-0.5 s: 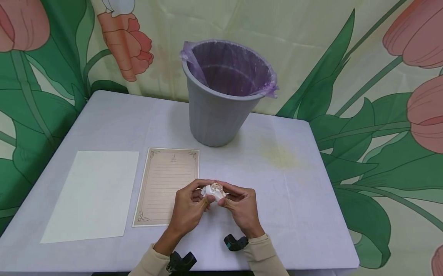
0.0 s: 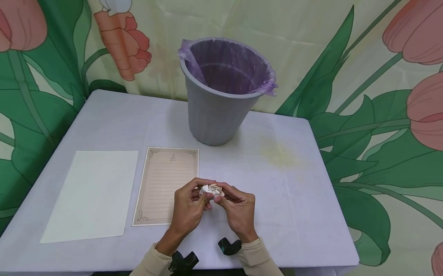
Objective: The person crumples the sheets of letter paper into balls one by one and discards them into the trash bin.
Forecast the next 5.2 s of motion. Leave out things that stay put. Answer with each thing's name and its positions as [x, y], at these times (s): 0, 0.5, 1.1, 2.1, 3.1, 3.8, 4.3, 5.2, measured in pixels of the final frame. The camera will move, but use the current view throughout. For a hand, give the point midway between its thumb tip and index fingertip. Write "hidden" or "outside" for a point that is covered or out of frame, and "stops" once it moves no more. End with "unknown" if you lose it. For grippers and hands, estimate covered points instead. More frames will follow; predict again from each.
crumpled beige letter paper: [213, 191] [211, 193] [218, 183] [213, 182] [214, 181] [215, 170] [218, 169] [224, 143]
left hand: [217, 189] [214, 189] [215, 179] [215, 186] [213, 178] [213, 168] [217, 164] [229, 146]
right hand: [218, 191] [213, 192] [221, 184] [221, 184] [220, 180] [222, 169] [222, 168] [230, 140]

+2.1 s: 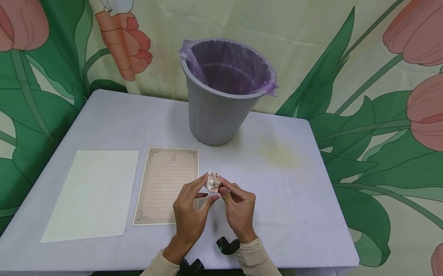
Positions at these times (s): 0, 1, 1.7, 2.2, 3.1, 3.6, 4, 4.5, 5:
crumpled beige letter paper: [213, 182] [214, 181] [216, 170] [218, 169] [225, 144] [225, 129] [225, 114] [230, 94] [231, 68]
left hand: [215, 186] [213, 178] [214, 168] [218, 164] [229, 146] [227, 129] [227, 113] [232, 92] [233, 65]
right hand: [221, 184] [221, 180] [222, 169] [222, 168] [231, 140] [231, 125] [231, 110] [236, 89] [236, 62]

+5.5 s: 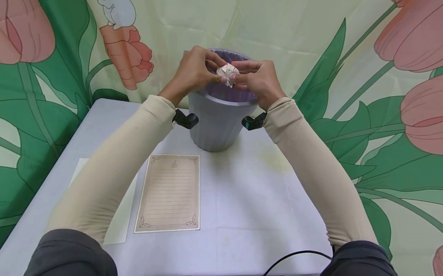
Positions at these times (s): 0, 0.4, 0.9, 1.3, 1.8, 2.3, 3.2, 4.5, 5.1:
crumpled beige letter paper: [228, 74] [218, 96] hidden hidden hidden hidden hidden hidden hidden
beige lined letter paper: [169, 192] [169, 192] [169, 192] [169, 192] [169, 192] [169, 192] [169, 192] [178, 190] [188, 193]
left hand: [229, 72] [227, 67] [220, 76] [208, 105] [193, 147] [176, 176] [156, 184] [161, 183] [169, 186]
right hand: [231, 71] [234, 67] [243, 66] [239, 100] [218, 149] [204, 173] [195, 186] [201, 185] [202, 188]

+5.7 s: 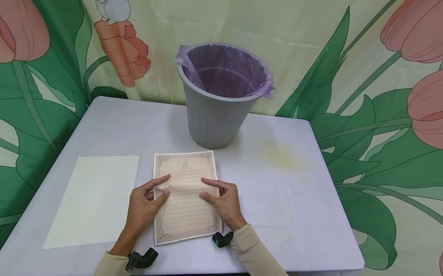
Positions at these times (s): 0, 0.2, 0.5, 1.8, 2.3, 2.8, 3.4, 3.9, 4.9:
beige lined letter paper: [186, 195] [187, 195] [187, 194] [182, 196] [183, 202] [190, 197] [187, 199] [187, 200] [178, 188]
left hand: [171, 185] [172, 187] [173, 186] [167, 181] [168, 186] [183, 191] [185, 189] [188, 192] [178, 184]
right hand: [202, 188] [203, 188] [203, 188] [206, 206] [210, 203] [204, 196] [207, 189] [201, 191] [187, 202]

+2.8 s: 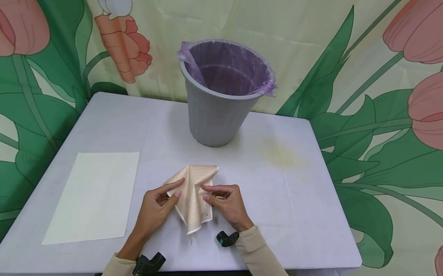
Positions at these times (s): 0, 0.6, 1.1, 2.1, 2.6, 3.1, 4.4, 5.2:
beige lined letter paper: [192, 195] [189, 196] [188, 197] [179, 186] [188, 190] [184, 184] [184, 187] [187, 189]
left hand: [184, 188] [186, 187] [190, 189] [179, 182] [193, 187] stops
right hand: [204, 194] [208, 187] [202, 189] [189, 199] [198, 191] [196, 195] [200, 195] [201, 195]

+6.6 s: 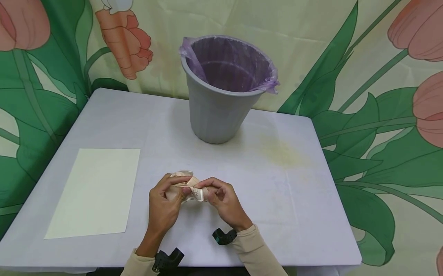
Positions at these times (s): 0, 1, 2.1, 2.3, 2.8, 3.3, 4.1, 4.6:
beige lined letter paper: [187, 187] [191, 189] [195, 183] [192, 184] [192, 185] [191, 186] [195, 194] [195, 195]

